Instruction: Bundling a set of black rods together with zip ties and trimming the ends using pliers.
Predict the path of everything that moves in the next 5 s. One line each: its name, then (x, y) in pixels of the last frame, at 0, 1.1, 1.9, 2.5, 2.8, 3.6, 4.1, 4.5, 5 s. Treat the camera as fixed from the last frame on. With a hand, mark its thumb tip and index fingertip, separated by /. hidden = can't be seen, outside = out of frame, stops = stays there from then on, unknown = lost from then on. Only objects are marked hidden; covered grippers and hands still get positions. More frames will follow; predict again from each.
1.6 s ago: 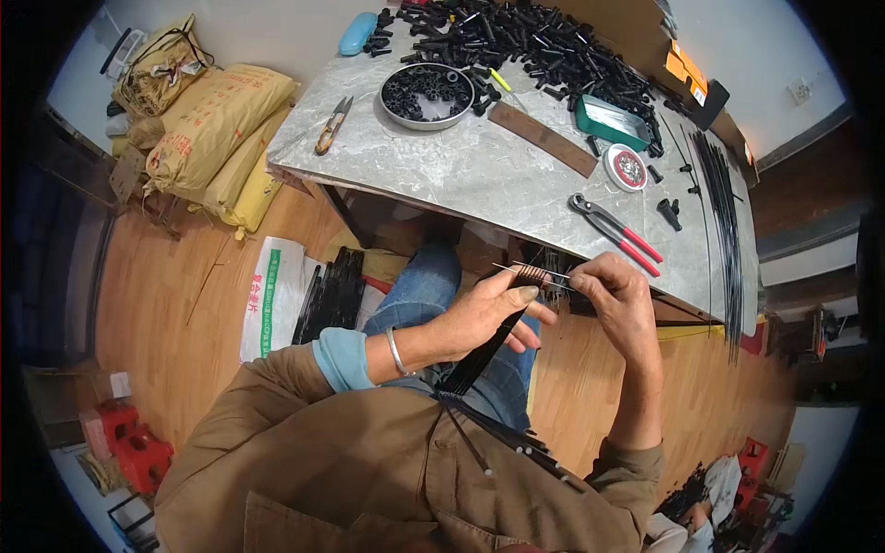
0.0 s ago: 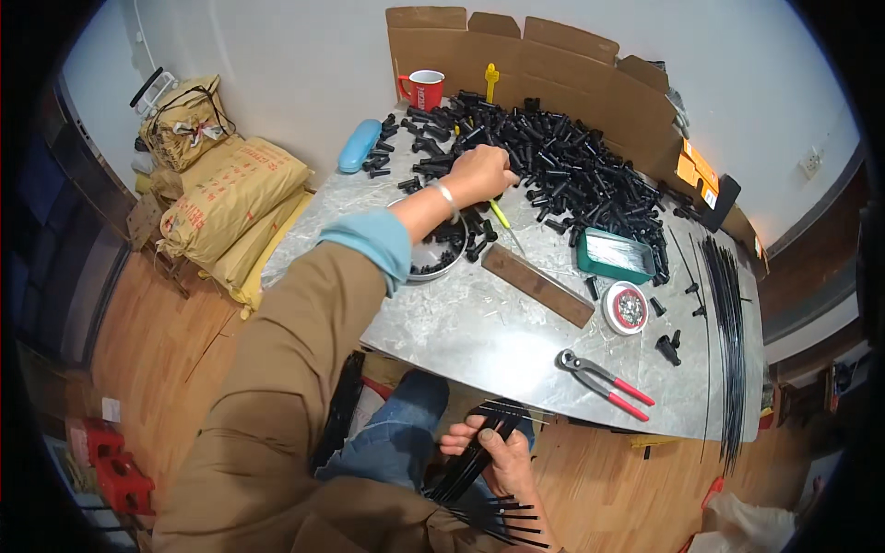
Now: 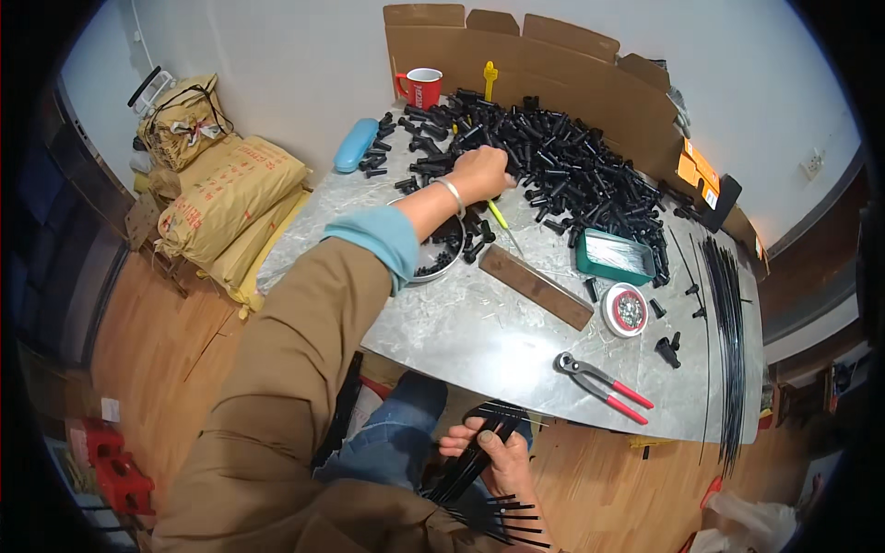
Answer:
bundle of black rods: (465, 467) (477, 491) (449, 506) (435, 495) stops
black plastic tube cap: hidden (572, 235) (448, 395) (445, 384) (440, 383) stops
left hand: (507, 181)/(497, 175) (573, 250)/(562, 250) (474, 413)/(478, 395) (471, 399)/(477, 387) (471, 401)/(474, 388) (474, 398)/(474, 389) (473, 397)/(475, 389) (476, 402)/(477, 393) (471, 395)/(471, 390)
right hand: (482, 432)/(468, 423) (502, 435)/(488, 419) (478, 452)/(464, 445) (467, 445)/(455, 428) (468, 449)/(454, 432) (471, 447)/(457, 431) (473, 448)/(458, 430) (472, 447)/(460, 428) (460, 442)/(462, 424)

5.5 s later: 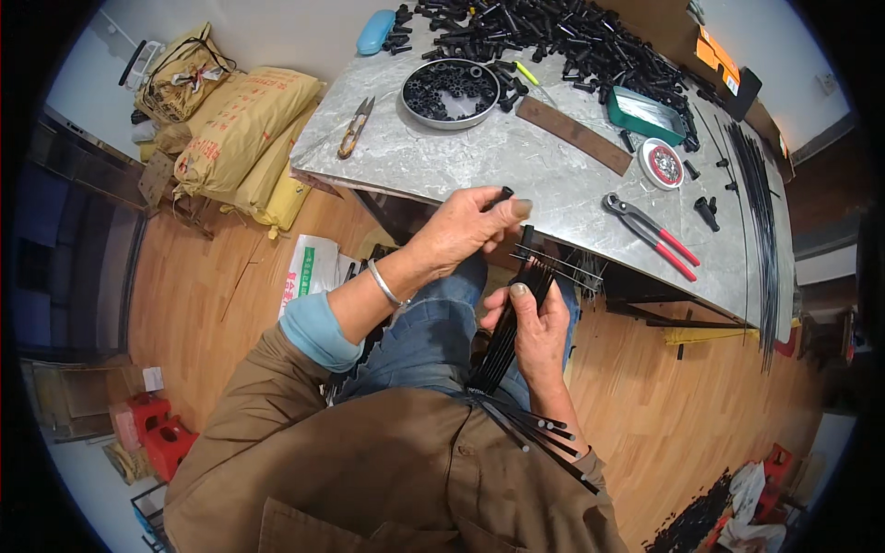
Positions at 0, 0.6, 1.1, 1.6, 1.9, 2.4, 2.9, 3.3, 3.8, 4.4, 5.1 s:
black plastic tube cap: (496, 200) (499, 240) (499, 245) (479, 228) (485, 234) (483, 231) (530, 201) (539, 213) (539, 214) (535, 219) (528, 223)
left hand: (526, 219)/(523, 225) (523, 266)/(522, 251) (514, 268)/(521, 252) (492, 241)/(498, 228) (502, 243)/(510, 245) (489, 194)/(513, 194) (537, 195)/(554, 197) (552, 218)/(559, 213) (557, 226)/(560, 218) (538, 217)/(558, 211) (527, 214)/(551, 220)
right hand: (518, 283)/(515, 278) (511, 286)/(502, 284) (516, 291)/(497, 291) (503, 275)/(507, 270) (500, 278)/(512, 261) (505, 275)/(517, 245) (516, 278)/(517, 267) (518, 279)/(516, 275) stops

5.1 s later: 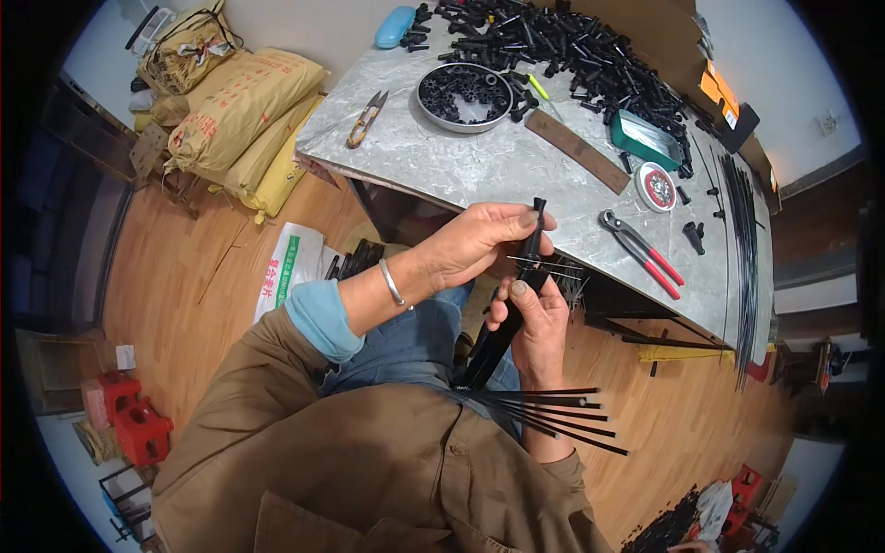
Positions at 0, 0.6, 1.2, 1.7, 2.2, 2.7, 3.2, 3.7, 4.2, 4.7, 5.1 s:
bundle of black rods: (491, 350) (501, 343) (502, 343) (501, 350) (508, 342) (515, 316) (504, 314) (511, 320) (512, 325) stops
black plastic tube cap: (534, 229) (538, 231) (540, 235) (545, 242) (554, 236) (571, 228) (548, 216) (555, 224) (557, 231) stops
left hand: (536, 221)/(555, 230) (529, 274)/(532, 251) (532, 279)/(540, 250) (533, 286)/(543, 266) (518, 259)/(533, 228) (552, 264)/(546, 236) (535, 254)/(530, 230) (540, 268)/(537, 242) (542, 276)/(534, 250) stops
right hand: (520, 282)/(514, 278) (522, 281)/(514, 270) (512, 295)/(510, 292) (518, 301)/(502, 287) (529, 284)/(525, 270) (540, 267)/(550, 248) (527, 272)/(536, 268) (533, 279)/(529, 289) (532, 284)/(533, 291) (543, 281)/(525, 289) (537, 285)/(526, 295)

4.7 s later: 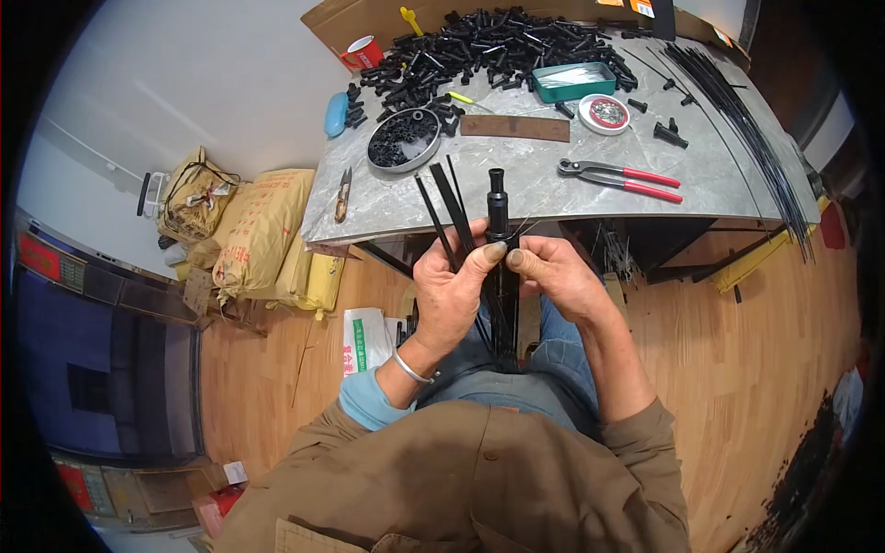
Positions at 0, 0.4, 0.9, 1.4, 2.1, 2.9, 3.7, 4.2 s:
right hand: (507, 249)/(503, 265) (503, 254)/(505, 269) (504, 257)/(508, 272) (510, 259)/(513, 275) (505, 262)/(516, 279) (503, 259)/(515, 276) (492, 261)/(511, 279) (493, 265)/(505, 281)

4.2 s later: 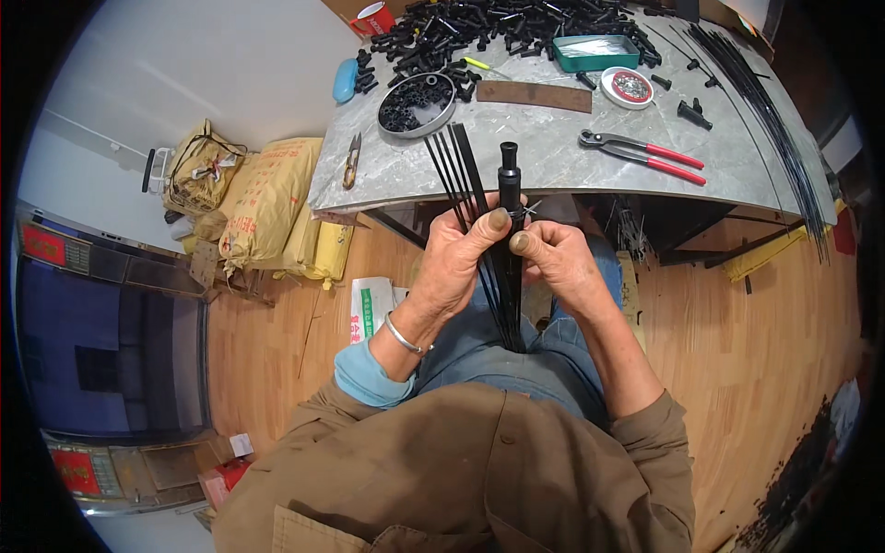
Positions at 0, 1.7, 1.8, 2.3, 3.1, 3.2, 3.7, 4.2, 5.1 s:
bundle of black rods: (503, 276) (516, 258) (515, 259) (496, 264) (501, 242) (494, 240) (498, 243) (507, 248) (505, 252)
black plastic tube cap: (509, 178) (501, 149) (501, 149) (470, 156) (512, 170) (505, 164) (508, 158) (523, 160) (519, 176)
red-handled pliers: (642, 155) (642, 155) (642, 155) (642, 155) (640, 149) (638, 150) (681, 139) (608, 230) (594, 271)
left hand: (502, 213)/(516, 201) (499, 174)/(522, 179) (498, 175)/(520, 181) (476, 180)/(496, 190) (507, 204)/(533, 210) (499, 197)/(526, 213) (511, 190)/(532, 207) (523, 194)/(543, 204) (507, 210)/(537, 230)
right hand: (510, 237)/(521, 254) (531, 199)/(546, 176) (528, 197)/(540, 181) (522, 206)/(522, 216) (654, 154)/(666, 151) (650, 161)/(660, 151) (667, 170)/(676, 174) (634, 249)/(638, 231) (606, 320)/(605, 300)

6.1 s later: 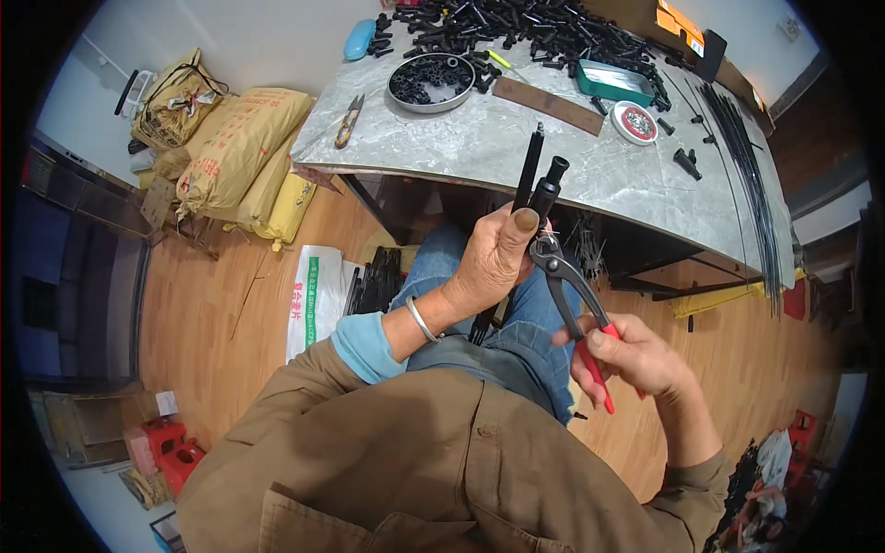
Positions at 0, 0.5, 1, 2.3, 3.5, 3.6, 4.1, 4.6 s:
black plastic tube cap: (546, 189) (548, 184) (543, 175) (509, 161) (502, 174) (488, 178) (538, 193) (537, 199)
red-handled pliers: (584, 318) (587, 311) (608, 278) (593, 271) (598, 326) (585, 327) (581, 322) (570, 331)
left hand: (527, 216)/(543, 243) (531, 208)/(548, 234) (541, 202)/(551, 229) (515, 186)/(527, 204) (518, 217)/(508, 202) (523, 229)/(509, 209) (533, 229)/(546, 240) (518, 225)/(542, 241)
right hand: (587, 331)/(562, 346) (583, 330)/(584, 352) (626, 312)/(643, 288) (585, 316)/(590, 279) (577, 347)/(565, 352) (566, 372)/(567, 361) (602, 349)/(589, 363) (584, 355)/(550, 371)

